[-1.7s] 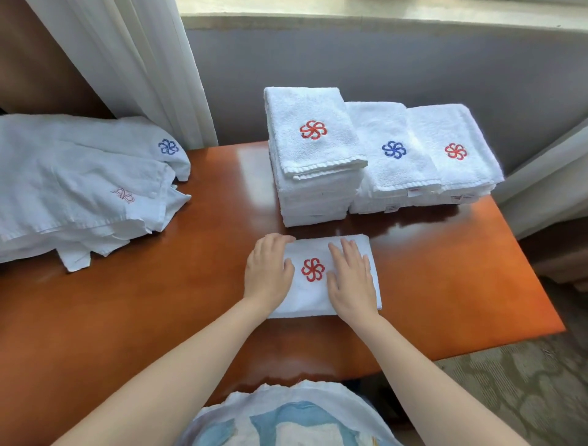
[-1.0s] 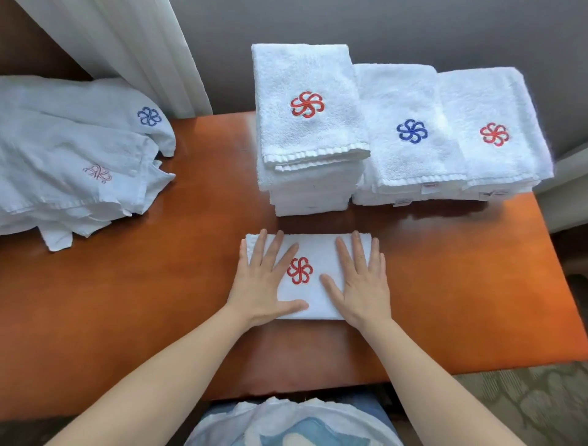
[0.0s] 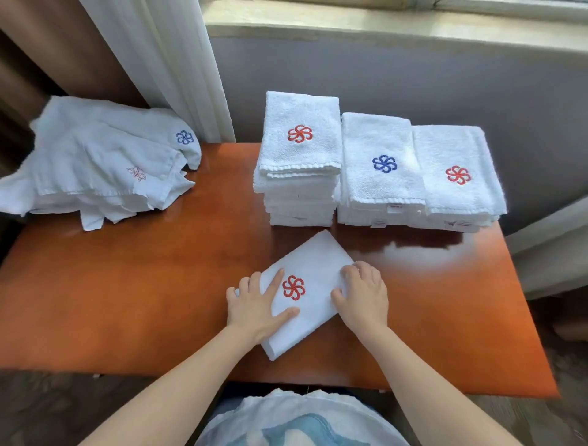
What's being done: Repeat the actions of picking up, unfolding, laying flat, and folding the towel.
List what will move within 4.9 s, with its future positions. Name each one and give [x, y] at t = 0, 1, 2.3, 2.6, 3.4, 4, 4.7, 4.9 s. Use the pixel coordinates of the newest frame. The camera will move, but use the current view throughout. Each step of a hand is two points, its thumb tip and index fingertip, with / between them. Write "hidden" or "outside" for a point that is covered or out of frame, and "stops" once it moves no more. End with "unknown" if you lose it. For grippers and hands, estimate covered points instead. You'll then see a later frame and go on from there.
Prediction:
folded white towel with red flower: [308, 292] [326, 316] [367, 228] [388, 172] [376, 145] stops
left hand: [295, 304]/[279, 265] [312, 324]/[298, 279] [335, 223]/[335, 179] [356, 162]/[360, 118] [358, 140]/[357, 116] [359, 146]/[363, 128] [232, 184]/[220, 147] [172, 196]/[162, 161]
right hand: [339, 287]/[344, 272] [358, 321]/[362, 303] [414, 241]/[410, 185] [435, 183]/[436, 125] [411, 153]/[407, 120] [399, 162]/[405, 135] [274, 175]/[262, 135] [213, 181]/[198, 142]

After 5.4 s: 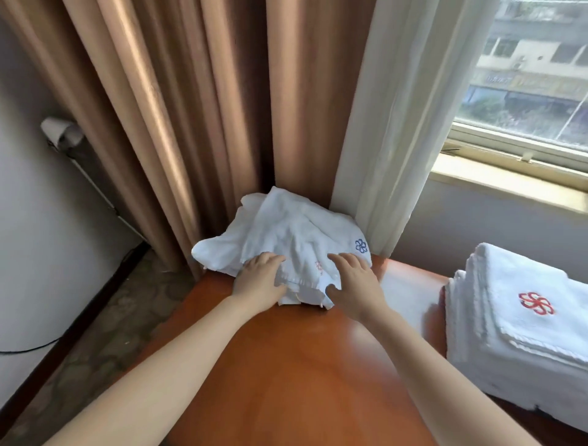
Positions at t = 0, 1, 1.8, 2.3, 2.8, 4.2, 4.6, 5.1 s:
white towel with blue flower: [320, 228] [296, 227] [299, 264] [333, 362] [356, 396] [376, 417] [363, 443] [334, 395]
left hand: [282, 282]/[284, 254] [281, 234]/[277, 228] [314, 282]/[306, 289] [330, 314]/[341, 329] [376, 361]/[367, 344] [393, 380]/[407, 378] [401, 392]/[409, 401] [303, 383]/[308, 378]
right hand: [331, 284]/[330, 254] [302, 242]/[297, 226] [327, 262]/[309, 246] [376, 378]/[357, 382] [405, 363]/[395, 369] [430, 407]/[427, 400] [404, 386]/[390, 371] [419, 349]/[424, 349]

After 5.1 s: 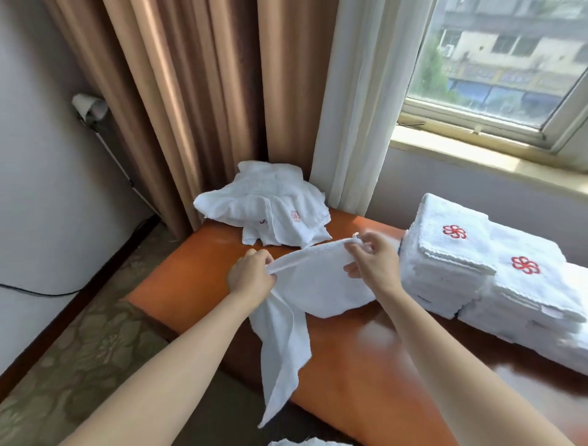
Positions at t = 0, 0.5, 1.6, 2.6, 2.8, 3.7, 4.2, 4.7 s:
white towel with blue flower: [294, 290] [280, 289] [311, 330] [327, 325] [330, 323] [420, 391] [425, 388] [439, 400]
left hand: [268, 272]/[272, 267] [241, 238]/[253, 244] [292, 242]/[297, 215] [372, 372]/[395, 346] [380, 381]/[410, 360] [487, 355]/[487, 340] [474, 341]/[472, 335] [493, 361]/[490, 355]
right hand: [348, 242]/[352, 242] [363, 271]/[357, 273] [395, 300]/[387, 290] [399, 384]/[411, 356] [410, 410]/[428, 370] [556, 419]/[544, 410] [552, 408]/[544, 392] [546, 393]/[541, 384]

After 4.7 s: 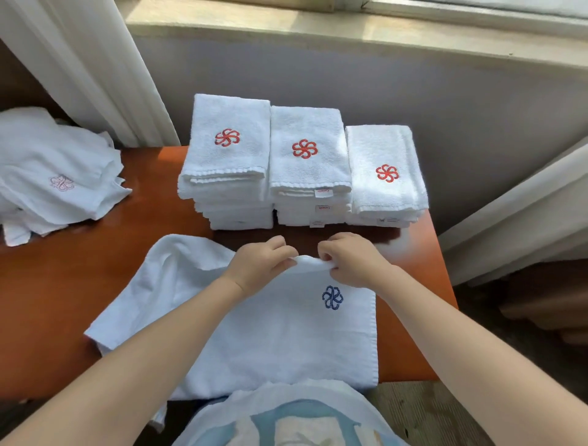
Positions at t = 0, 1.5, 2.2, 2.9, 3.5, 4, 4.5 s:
white towel with blue flower: [248, 322] [276, 331] [294, 311] [281, 302] [245, 311] [207, 311] [202, 315]
left hand: [291, 260]/[289, 254] [320, 301]/[334, 269] [300, 264]/[313, 261] [169, 304]/[170, 277] [130, 278]/[130, 277] [85, 227]/[88, 222] [114, 275]/[124, 265]
right hand: [339, 264]/[332, 260] [349, 317]/[355, 274] [336, 268]/[338, 246] [225, 297]/[219, 285] [208, 303]/[220, 284] [183, 327]/[200, 313] [160, 299]/[170, 278]

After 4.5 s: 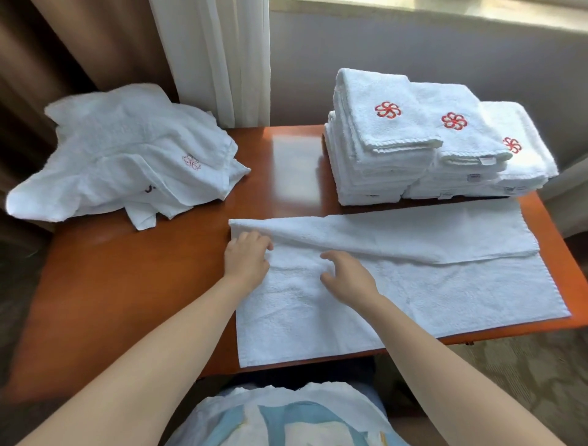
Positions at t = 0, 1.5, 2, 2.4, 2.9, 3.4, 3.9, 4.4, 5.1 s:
left hand: [264, 252]/[271, 242] [251, 243]/[256, 248] [237, 237]/[249, 226] [245, 248]/[266, 225] [286, 264]/[265, 228] [281, 306]/[269, 277] [292, 358]/[271, 326] [278, 379]/[268, 358] [248, 341]/[253, 343]
right hand: [326, 270]/[323, 251] [308, 269]/[303, 267] [317, 276]/[312, 249] [321, 266]/[318, 238] [323, 287]/[321, 244] [339, 310]/[324, 274] [359, 355]/[337, 318] [371, 342]/[359, 340] [353, 299]/[344, 289]

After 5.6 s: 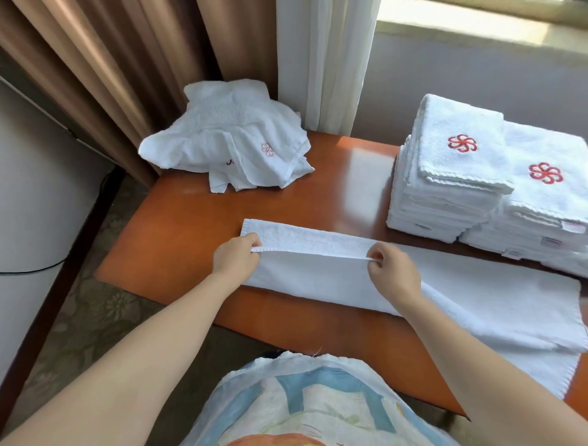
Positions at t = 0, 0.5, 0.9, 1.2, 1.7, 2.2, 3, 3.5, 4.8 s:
white towel with blue flower: [418, 280] [418, 275] [413, 279] [409, 279] [386, 280] [329, 276] [310, 272] [321, 276] [335, 275]
left hand: [248, 247]/[257, 248] [258, 223]/[267, 221] [295, 245]/[307, 242] [322, 259]/[320, 236] [301, 263]/[304, 235] [246, 256]/[249, 229] [347, 314]/[364, 316] [370, 338]/[385, 332] [417, 288]/[422, 283]
right hand: [380, 263]/[370, 260] [381, 247]/[371, 243] [377, 243]/[372, 240] [381, 256]/[372, 243] [375, 278]/[373, 256] [322, 276]/[315, 253] [391, 354]/[391, 320] [425, 403]/[420, 371] [490, 307]/[486, 284]

